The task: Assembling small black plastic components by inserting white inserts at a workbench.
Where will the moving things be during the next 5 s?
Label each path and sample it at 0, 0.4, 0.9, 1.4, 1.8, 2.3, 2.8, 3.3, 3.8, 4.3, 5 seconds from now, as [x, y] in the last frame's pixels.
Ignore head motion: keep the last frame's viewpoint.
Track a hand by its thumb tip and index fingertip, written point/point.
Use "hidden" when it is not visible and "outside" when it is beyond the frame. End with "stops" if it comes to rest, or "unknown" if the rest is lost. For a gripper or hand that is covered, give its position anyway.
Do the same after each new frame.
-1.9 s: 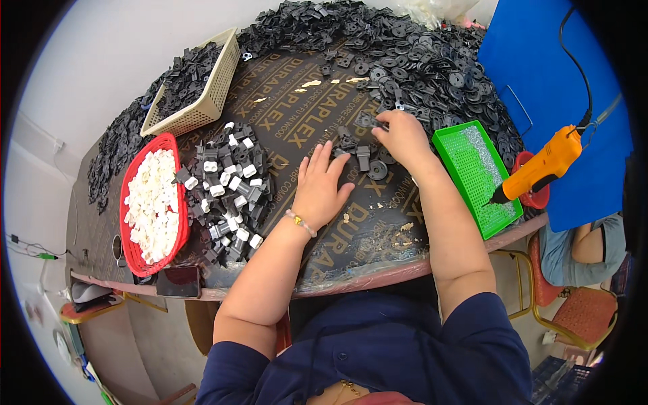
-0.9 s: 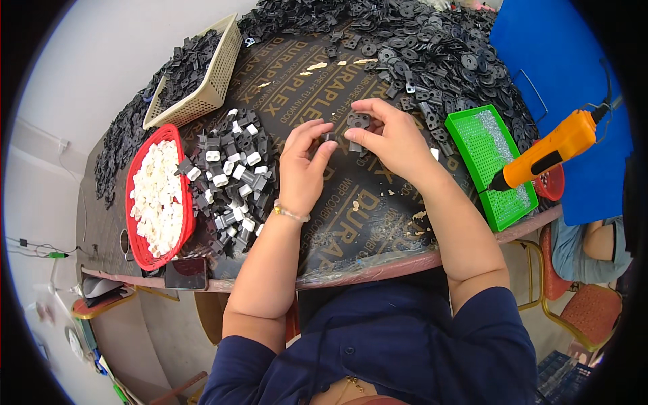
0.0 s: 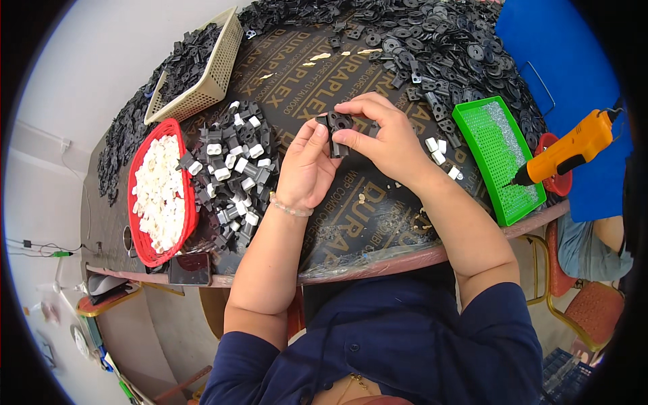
black plastic bracket half: [328, 126] [331, 132] [342, 132] [327, 119] [317, 127] [312, 126] [337, 127] [221, 144] hidden hidden hidden
black plastic bracket half: [340, 128] [340, 132] [350, 126] [327, 115] [315, 125] [310, 127] [340, 126] [223, 143] hidden hidden hidden
white plastic insert: hidden hidden hidden hidden [366, 120] [346, 134] [349, 151] [229, 162] hidden hidden hidden
black plastic bracket half: hidden hidden hidden hidden hidden hidden hidden hidden hidden [381, 127] [349, 129]
left hand: [320, 123]/[331, 118] [323, 125]/[336, 119] [348, 143]/[344, 130] [327, 134]/[324, 123] [325, 130]/[312, 111] [331, 133]/[305, 114] [329, 132]/[338, 105] [295, 128]/[323, 118] [298, 127]/[318, 121] [358, 148]/[357, 133] [319, 128]/[321, 125]
right hand: [341, 138]/[340, 111] [339, 141]/[341, 114] [359, 124]/[356, 116] [430, 141]/[434, 130] [365, 128]/[370, 121] [339, 140]/[341, 134] [337, 170]/[332, 112] [229, 179]/[214, 125] [299, 103]/[291, 77] [394, 127]/[382, 112] [359, 141]/[340, 121]

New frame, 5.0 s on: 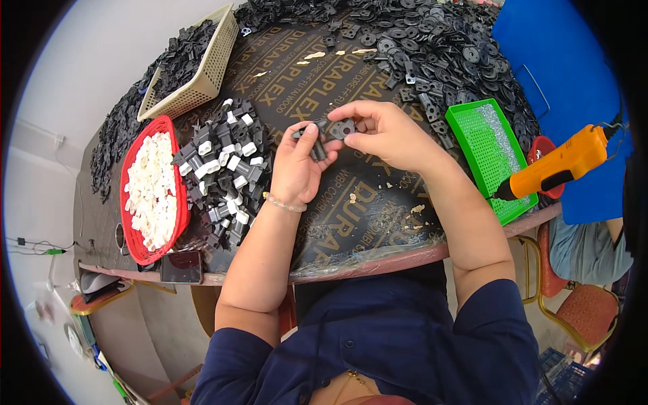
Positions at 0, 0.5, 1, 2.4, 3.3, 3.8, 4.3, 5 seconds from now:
black plastic bracket half: [312, 142] [328, 132] [326, 125] [310, 123] [305, 124] [322, 127] [226, 141] hidden
black plastic bracket half: [341, 129] [343, 115] [337, 125] [307, 122] [302, 126] [325, 127] [228, 140] hidden
white plastic insert: hidden hidden hidden hidden [335, 130] [346, 140] [235, 161] hidden
left hand: [311, 127]/[313, 124] [319, 131]/[330, 117] [322, 128]/[335, 115] [316, 128]/[307, 114] [323, 132]/[294, 110] [330, 137]/[325, 108] [303, 128]/[320, 116] [313, 131]/[329, 126]
right hand: [350, 141]/[332, 120] [345, 128]/[344, 102] [340, 138]/[338, 110] [399, 123]/[392, 114] [335, 128]/[332, 123] [332, 154]/[323, 111] [236, 177]/[221, 126] [286, 48]/[291, 26]

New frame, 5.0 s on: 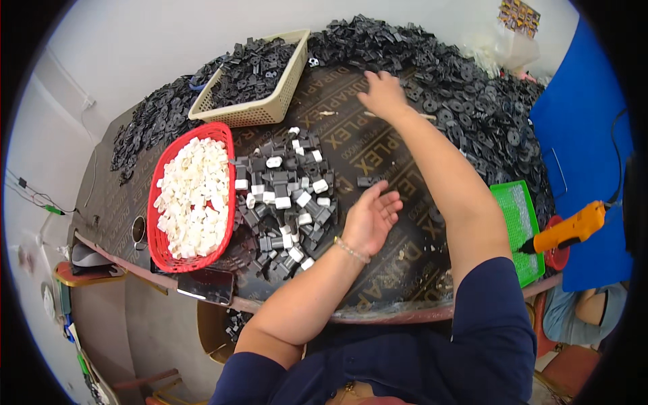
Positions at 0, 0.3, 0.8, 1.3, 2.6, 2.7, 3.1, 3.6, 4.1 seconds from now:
black plastic bracket half: hidden hidden hidden [388, 189] [408, 196] [409, 195] [414, 206] [413, 204] [391, 184]
black plastic bracket half: hidden hidden hidden [432, 195] [418, 201] [419, 199] [420, 202] [420, 200] [389, 181]
white plastic insert: hidden hidden hidden hidden [475, 213] [475, 213] [468, 206] [459, 197] [449, 189]
left hand: [375, 187]/[386, 184] [376, 193]/[387, 189] [363, 174]/[367, 168] [387, 191]/[388, 175] [403, 201]/[409, 189] [404, 202]/[411, 189] [410, 212]/[415, 202] [411, 216]/[408, 205] [395, 195]/[390, 181]
right hand: [358, 96]/[366, 75] [382, 105]/[389, 87] [384, 163]/[375, 141] [436, 186]/[423, 176] [417, 210]/[422, 185] [418, 210]/[423, 185] [426, 203]/[418, 193] [430, 206]/[427, 197] [444, 192]/[444, 182]

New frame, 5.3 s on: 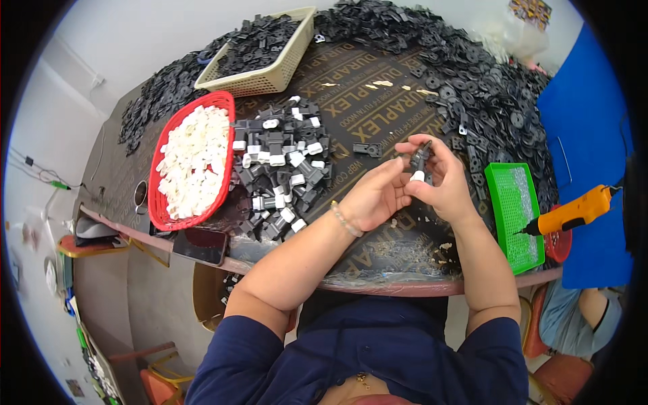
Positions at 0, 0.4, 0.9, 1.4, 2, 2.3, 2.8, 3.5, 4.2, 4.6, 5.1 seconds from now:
white plastic insert: [417, 177] [269, 159] hidden hidden hidden hidden hidden hidden hidden hidden hidden
black plastic bracket half: hidden hidden hidden hidden hidden hidden hidden hidden [366, 152] [336, 136] [382, 144]
black plastic bracket half: hidden hidden hidden hidden hidden hidden hidden hidden hidden [378, 156] [395, 162]
left hand: [402, 162]/[416, 160] [361, 145]/[386, 146] [366, 152]/[389, 157] [366, 163]/[391, 165] [370, 163]/[389, 164] [363, 152]/[379, 152] [374, 150]/[386, 151] [378, 153]/[389, 154] [353, 136]/[378, 138] [326, 132]/[337, 119] [377, 147]/[378, 130]
right hand: [407, 188]/[408, 139] [276, 164]/[253, 106] [323, 81]/[331, 49] [366, 45]/[388, 33] [376, 75]/[379, 67] [405, 129]/[390, 104] [345, 136]/[344, 134] [397, 86]/[400, 81] [410, 132]/[410, 116] [385, 173]/[379, 157] [401, 160]/[401, 145]

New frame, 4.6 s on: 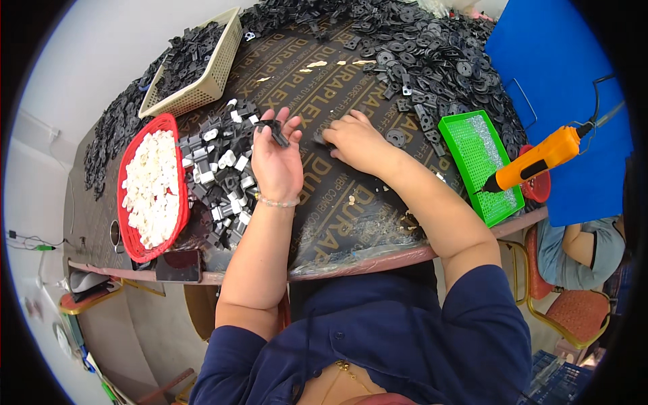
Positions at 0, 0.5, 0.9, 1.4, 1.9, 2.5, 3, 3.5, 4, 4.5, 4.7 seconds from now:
black plastic bracket half: [273, 130] [320, 125] [319, 128] [317, 125] [328, 131] [331, 135] [314, 118] [319, 131] [313, 133] [340, 140] [329, 115]
black plastic bracket half: [322, 138] [336, 140] [342, 156] [336, 124] [336, 130] [337, 130] [310, 115] [316, 130] [309, 133] [342, 138] [331, 114]
white plastic insert: hidden hidden hidden hidden hidden hidden hidden [373, 124] [340, 141] [351, 163] [331, 138]
left hand: [262, 128]/[271, 113] [314, 130]/[314, 113] [315, 133]/[318, 121] [308, 130]/[309, 118] [322, 133]/[327, 125] [335, 146]/[332, 136] [313, 134]/[313, 130] [324, 136]/[317, 122] [327, 137]/[310, 127] [337, 142]/[341, 124] [310, 128]/[334, 130]
right hand: [334, 153]/[324, 139] [342, 137]/[339, 122] [342, 140]/[342, 125] [342, 134]/[337, 108] [341, 140]/[336, 114] [343, 131]/[342, 124] [419, 154]/[422, 143] [371, 131]/[363, 117] [342, 147]/[339, 134] [343, 173]/[337, 115] [321, 155]/[317, 106]

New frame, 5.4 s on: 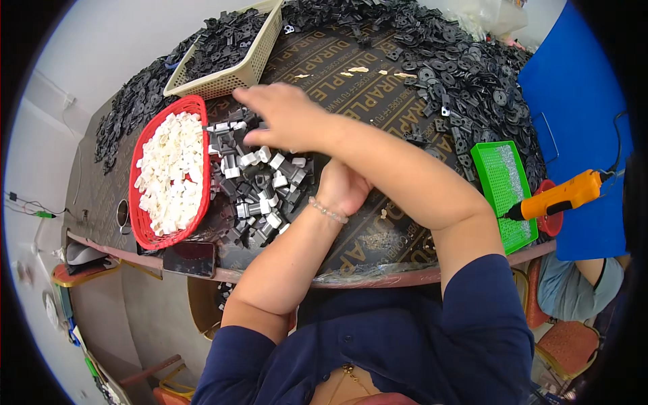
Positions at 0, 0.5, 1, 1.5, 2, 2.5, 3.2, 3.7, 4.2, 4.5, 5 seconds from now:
black plastic bracket half: hidden hidden hidden [360, 130] [354, 146] [379, 151] [382, 150] [392, 156] [392, 160] [390, 158] [385, 152]
black plastic bracket half: hidden hidden hidden hidden hidden [428, 130] [393, 155] [402, 149] [399, 154] [397, 153] [394, 149]
black plastic bracket half: hidden hidden hidden hidden [415, 164] [415, 150] [415, 150] [415, 150] [415, 150] [415, 150] hidden
left hand: [353, 139]/[371, 142] [355, 154]/[374, 156] [358, 159]/[374, 159] [346, 138]/[353, 137] [350, 137]/[355, 132] [371, 149]/[374, 138] [381, 153]/[385, 139] [393, 168]/[394, 155] [394, 171]/[393, 161] [392, 170]/[391, 159] [394, 164]/[386, 139]
right hand: [253, 138]/[245, 91] [359, 48]/[376, 29] [345, 56]/[346, 45] [375, 132]/[360, 122] [405, 148]/[401, 129] [422, 142]/[434, 135] [395, 179]/[398, 135] [410, 155]/[405, 144] [410, 157]/[408, 151] [407, 157]/[405, 151] [412, 156]/[408, 133]

